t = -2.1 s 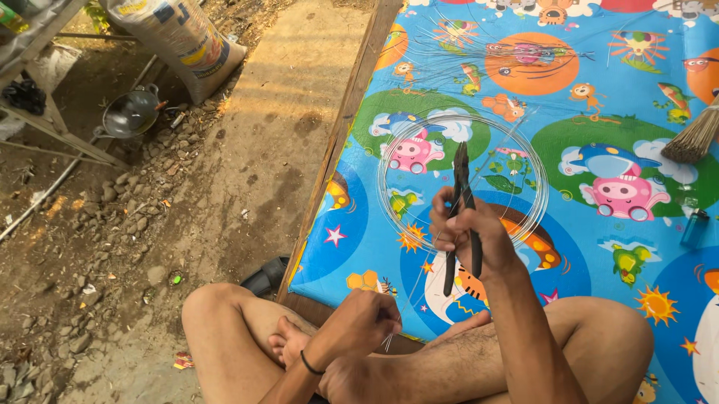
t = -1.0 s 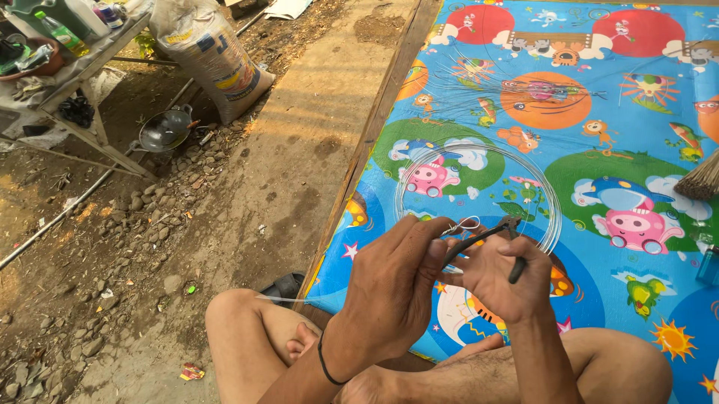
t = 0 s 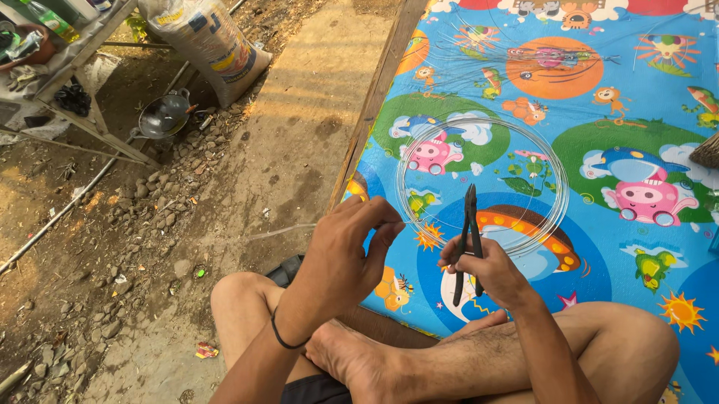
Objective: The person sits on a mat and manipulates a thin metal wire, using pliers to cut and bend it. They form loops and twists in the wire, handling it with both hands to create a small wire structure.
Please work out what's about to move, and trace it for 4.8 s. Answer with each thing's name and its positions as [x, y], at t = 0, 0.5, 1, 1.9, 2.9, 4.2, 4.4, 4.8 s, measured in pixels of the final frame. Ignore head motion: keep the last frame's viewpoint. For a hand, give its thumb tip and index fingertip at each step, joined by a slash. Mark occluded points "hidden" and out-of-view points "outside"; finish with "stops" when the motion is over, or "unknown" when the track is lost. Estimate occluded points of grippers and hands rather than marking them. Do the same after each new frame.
black cutting pliers: [470, 236] [457, 257] [443, 299] [447, 299] [448, 296] [442, 262] [420, 271] [425, 259]
thin twisted wire strands: [312, 226] [307, 200] [329, 205] [353, 193] [381, 188] [338, 176] [330, 184] [348, 213]
left hand: [397, 228]/[396, 224] [378, 250]/[390, 250] [400, 286]/[404, 282] [426, 279]/[431, 275] [423, 271]/[437, 275] [403, 260]/[402, 260] [398, 256]/[403, 255] [407, 251]/[408, 252]
right hand: [452, 258]/[443, 250] [459, 290]/[442, 269] [455, 315]/[436, 294] [454, 310]/[440, 292] [446, 306]/[443, 292] [447, 277]/[458, 255] [429, 288]/[442, 243] [426, 260]/[428, 246]

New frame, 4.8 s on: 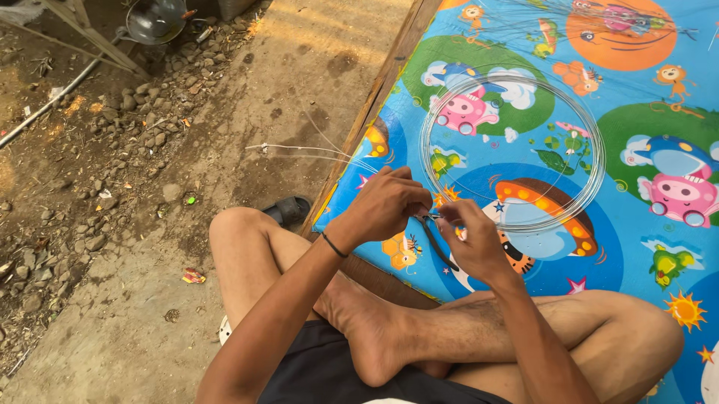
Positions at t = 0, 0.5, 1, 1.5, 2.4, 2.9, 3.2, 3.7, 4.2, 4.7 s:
thin twisted wire strands: [359, 164] [408, 201] [478, 265] [492, 279] [463, 204] [478, 201] [491, 184] [501, 175] [499, 172] [517, 154]
left hand: [421, 213]/[423, 214] [443, 296]/[455, 297] [481, 394]/[482, 389] outside [418, 238]/[416, 263] [442, 221]/[440, 248] [445, 233]/[441, 260] [442, 233]/[429, 257] [444, 235]/[426, 256] [444, 228]/[428, 251]
right hand: [437, 224]/[440, 208] [442, 221]/[424, 223] [478, 200]/[471, 199] [497, 182]/[491, 181] [557, 155]/[539, 153] [464, 212]/[460, 210] [491, 193]/[486, 189] [503, 180]/[502, 175] [503, 171]/[495, 168] [534, 127]/[527, 127]

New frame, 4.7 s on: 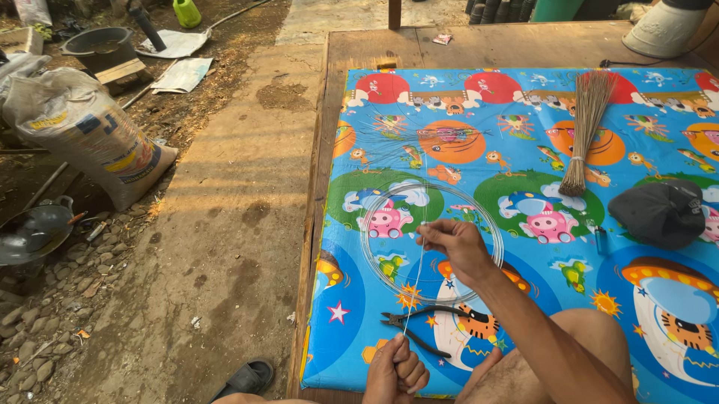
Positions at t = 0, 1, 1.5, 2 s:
thin twisted wire strands: [422, 252] [437, 236] [438, 245] [438, 246]
left hand: [396, 333]/[392, 361] [403, 344]/[400, 373] [399, 343]/[396, 374] [404, 349]/[399, 381]
right hand: [425, 232]/[420, 233] [447, 174]/[445, 178] [464, 159]/[471, 156] [462, 153]/[472, 153]

